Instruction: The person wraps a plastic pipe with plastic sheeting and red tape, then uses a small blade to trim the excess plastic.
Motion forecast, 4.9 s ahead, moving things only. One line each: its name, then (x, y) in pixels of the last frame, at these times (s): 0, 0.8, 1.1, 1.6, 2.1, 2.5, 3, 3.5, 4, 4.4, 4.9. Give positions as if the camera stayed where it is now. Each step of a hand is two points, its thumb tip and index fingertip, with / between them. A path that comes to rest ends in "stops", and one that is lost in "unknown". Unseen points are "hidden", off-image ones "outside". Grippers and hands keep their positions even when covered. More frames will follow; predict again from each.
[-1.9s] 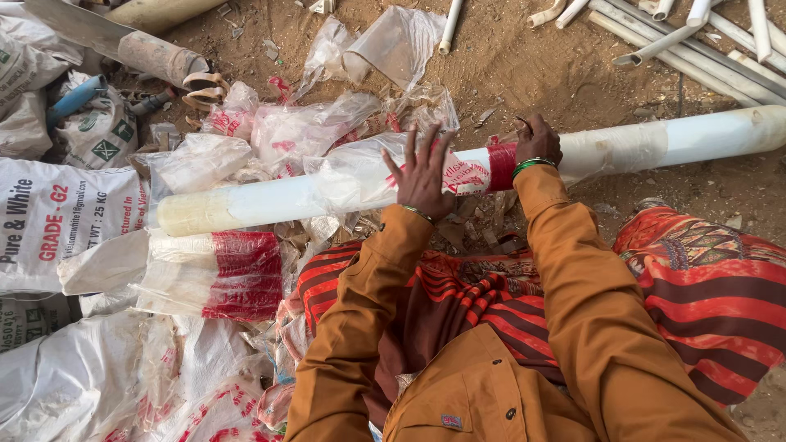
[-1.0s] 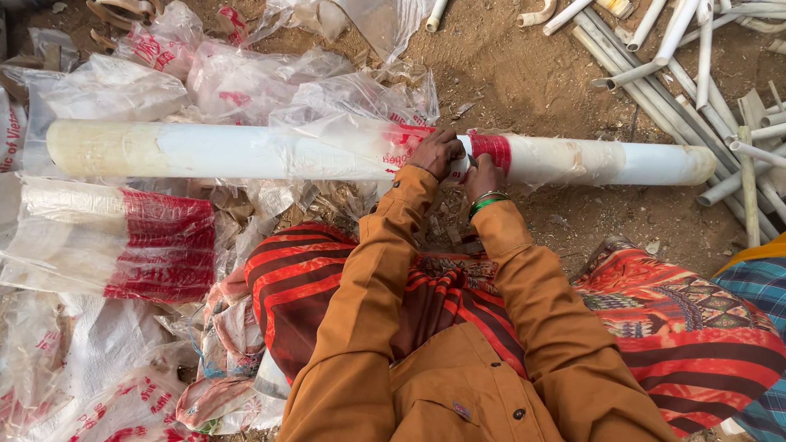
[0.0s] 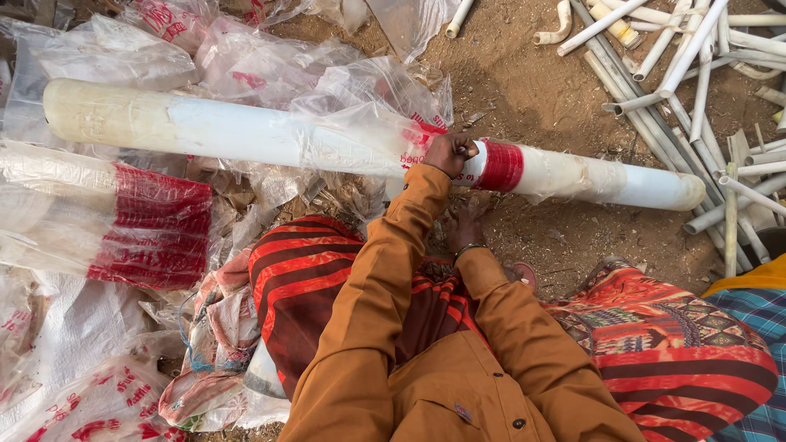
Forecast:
long white plastic pipe with red band: (387, 147) (387, 153) (385, 147) (378, 139) (376, 138) (369, 136) (365, 132) (366, 131) (384, 138) (417, 153) (458, 168)
clear plastic sheet with red lettering: (387, 133) (386, 127) (381, 124) (381, 110) (381, 108) (382, 101) (379, 95) (380, 94) (368, 109) (374, 114) (368, 126)
left hand: (470, 153)/(471, 150) (471, 181)/(481, 161) (467, 178)/(465, 170) (466, 157)/(471, 156) (463, 154)/(469, 151) (464, 164)/(482, 146) (467, 152)/(464, 152) (467, 125)/(462, 126) (471, 148)/(459, 109) (455, 161)/(445, 144) (416, 173)/(421, 161)
right hand: (454, 221)/(458, 210) (484, 187)/(486, 183) (481, 187)/(485, 186) (483, 184)/(487, 182) (465, 203)/(471, 190) (470, 185)/(476, 179) (460, 193)/(467, 184) (451, 200)/(458, 193) (475, 151)/(490, 135) (467, 156)/(499, 140) (459, 162)/(491, 151)

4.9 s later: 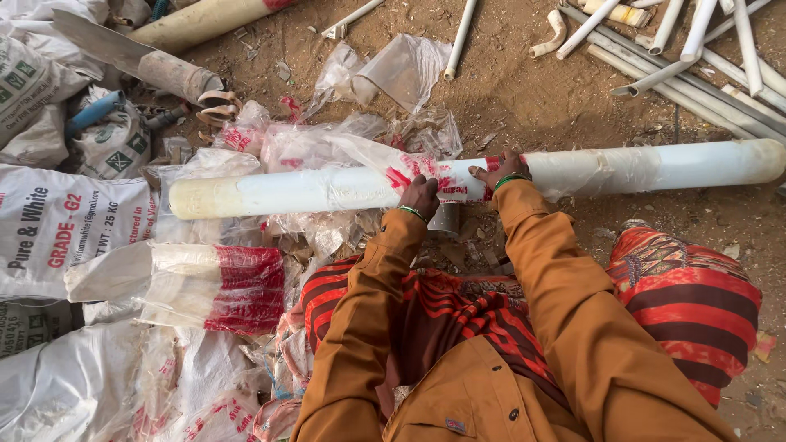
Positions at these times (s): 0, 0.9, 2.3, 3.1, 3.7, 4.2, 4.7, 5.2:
long white plastic pipe with red band: (473, 179) (475, 181) (471, 204) (472, 204) (467, 211) (460, 205) (441, 207) (433, 207)
clear plastic sheet with red lettering: (381, 166) (389, 174) (361, 210) (385, 213) (381, 231) (372, 220) (366, 219) (363, 217)
small knife with wooden handle: hidden hidden hidden hidden hidden (469, 217) (453, 201) (459, 203)
left hand: (433, 194)/(435, 183) (449, 185)/(438, 197) (412, 238)/(360, 195) (406, 225)/(407, 221) (404, 211)/(385, 200) (414, 220)/(418, 207) (422, 219)/(424, 211) (414, 211)/(420, 207)
right hand: (472, 174)/(506, 155) (471, 181)/(497, 160) (435, 218)/(455, 188) (431, 222)/(446, 182) (432, 226)/(452, 189) (458, 212)/(459, 209) (454, 198)/(456, 197) (466, 191)/(466, 201)

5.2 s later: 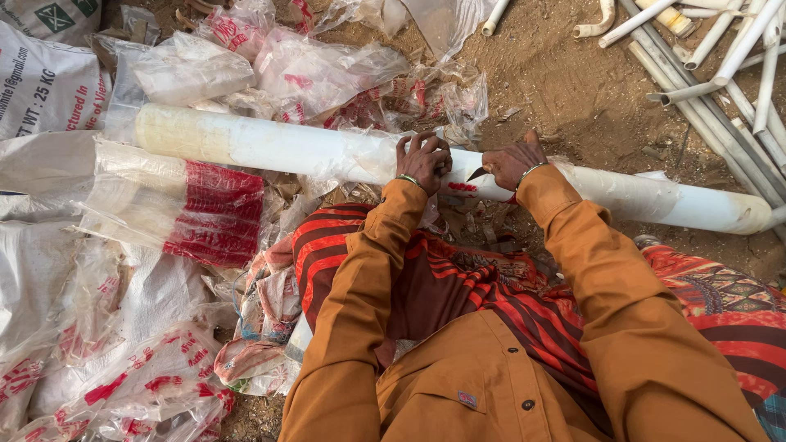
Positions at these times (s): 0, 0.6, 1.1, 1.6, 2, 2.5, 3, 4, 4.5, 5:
long white plastic pipe with red band: (457, 169) (440, 162) (439, 162) (446, 166) (450, 167) (476, 175) (492, 176) (493, 176) (465, 171) (448, 156)
clear plastic sheet with red lettering: (381, 162) (394, 154) (393, 155) (397, 159) (401, 163) (400, 165) (406, 166) (407, 175) (404, 167) (407, 146)
small knife with wooden handle: (484, 172) (533, 172) (519, 157) (519, 160) (516, 159) (513, 162) (511, 158) (514, 161) (507, 172) (488, 150)
left hand: (436, 169)/(445, 166) (470, 172)/(471, 165) (456, 200)/(476, 165) (472, 175)/(479, 162) (477, 173)/(472, 176) (451, 166)/(444, 164) (481, 180)/(464, 166) (461, 247)/(457, 243) (464, 175)/(444, 168) (449, 173)/(440, 169)
right hand: (495, 160)/(491, 171) (520, 171)/(532, 172) (506, 162)/(524, 154) (507, 163)/(526, 155) (506, 163)/(525, 156) (501, 165)/(517, 156) (503, 166)/(519, 158) (498, 175)/(525, 160) (485, 187)/(513, 161) (471, 161)/(488, 147)

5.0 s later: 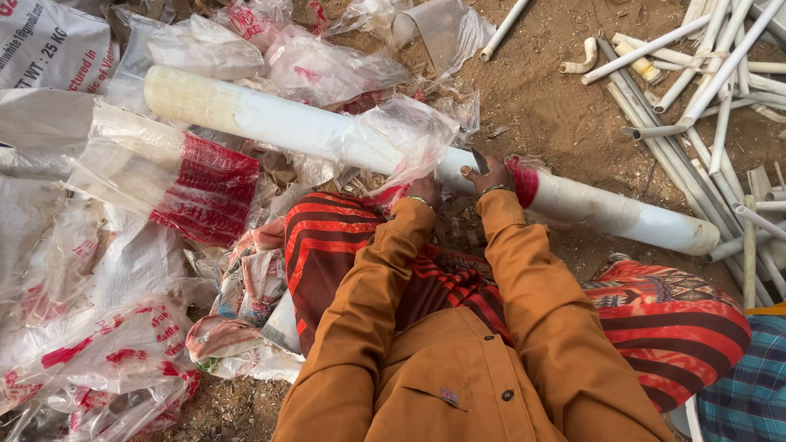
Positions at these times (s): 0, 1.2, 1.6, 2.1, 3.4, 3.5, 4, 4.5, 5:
long white plastic pipe with red band: (442, 165) (426, 171) (434, 163) (430, 156) (439, 158) (436, 158) (438, 160) (440, 160) (443, 164)
clear plastic sheet with red lettering: (405, 150) (409, 150) (406, 123) (405, 112) (412, 108) (411, 108) (411, 109) (404, 108) (412, 112)
small knife with wooden handle: (480, 163) (487, 182) (487, 169) (492, 157) (519, 165) (518, 166) (518, 167) (509, 165) (466, 164)
left hand: (441, 181)/(433, 176) (463, 195)/(461, 190) (453, 150)/(459, 151) (436, 155)/(439, 154) (473, 179)/(475, 166) (475, 179)/(476, 169) (455, 167)/(453, 155) (451, 157)/(419, 157) (423, 151)/(420, 144)
right hand: (463, 171)/(480, 161) (472, 191)/(483, 162) (476, 174)/(491, 153) (474, 164)/(486, 142) (504, 171)/(513, 158) (505, 170)/(513, 156) (504, 169)/(515, 155) (497, 175)/(509, 158) (448, 178)/(463, 155)

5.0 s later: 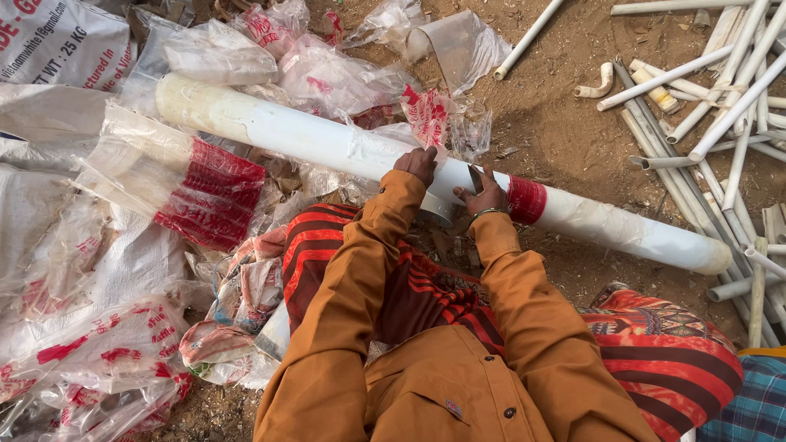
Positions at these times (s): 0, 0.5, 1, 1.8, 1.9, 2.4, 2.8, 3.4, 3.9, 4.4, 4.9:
long white plastic pipe with red band: (452, 179) (441, 178) (427, 180) (419, 170) (421, 172) (418, 177) (423, 176) (431, 179) (423, 174) (433, 178) (440, 178)
small knife with wooden handle: (475, 180) (476, 193) (448, 173) (445, 172) (446, 173) (446, 176) (444, 178) (447, 181) stops
left hand: (433, 164)/(430, 158) (408, 137)/(408, 128) (413, 199)/(399, 158) (403, 152)/(405, 149) (407, 152)/(407, 150) (374, 161)/(369, 187) (388, 165)/(394, 182) (392, 165)/(394, 175) (356, 161)/(346, 179) (365, 161)/(369, 177) (372, 161)/(375, 168)
right hand: (456, 193)/(472, 171) (462, 204)/(474, 178) (426, 188)/(452, 157) (426, 191)/(444, 154) (425, 191)/(443, 154) (425, 192)/(445, 158) (425, 194)/(444, 159) (429, 194)/(447, 158) stops

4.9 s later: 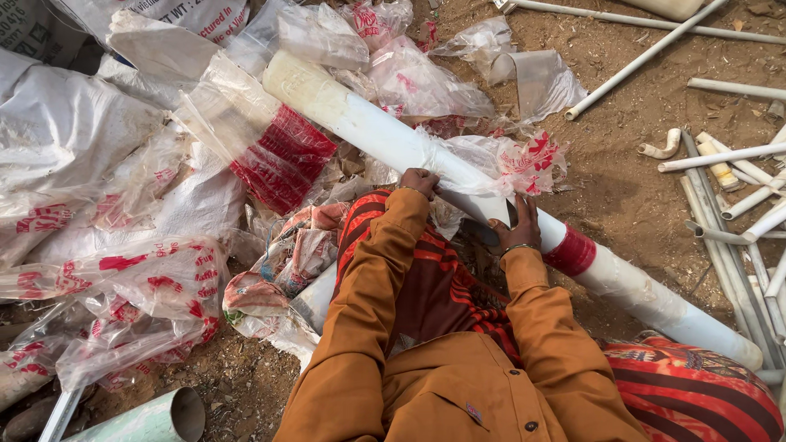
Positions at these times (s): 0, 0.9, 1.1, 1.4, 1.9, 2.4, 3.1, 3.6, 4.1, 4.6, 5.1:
long white plastic pipe with red band: (501, 209) (498, 210) (498, 206) (498, 208) (508, 216) (517, 227) (518, 234) (513, 228) (506, 229) (503, 219) (511, 201)
clear plastic sheet with red lettering: (510, 165) (510, 168) (516, 167) (514, 169) (514, 173) (512, 178) (507, 186) (511, 186) (509, 181) (523, 170) (528, 156)
small knife with wooden handle: (512, 214) (509, 220) (511, 216) (511, 223) (512, 223) (507, 232) (508, 237) (498, 236) (475, 213) (498, 168) (505, 168)
left hand: (438, 175)/(439, 182) (462, 176)/(463, 194) (471, 170)/(468, 187) (436, 140)/(421, 145) (428, 182)/(424, 174) (430, 170)/(427, 171) (426, 168)/(436, 162) (450, 140)/(454, 134) (450, 160)/(434, 128) (439, 177)/(433, 154) (438, 177)/(443, 154)
right hand: (491, 224)/(519, 193) (489, 227)/(517, 201) (491, 224)/(517, 200) (490, 224)/(517, 202) (490, 228)/(518, 205) (491, 232)/(520, 207) (492, 239)/(517, 224) (491, 243)/(509, 225) (465, 215)/(488, 188) (499, 173)/(504, 175) (498, 172)/(508, 170)

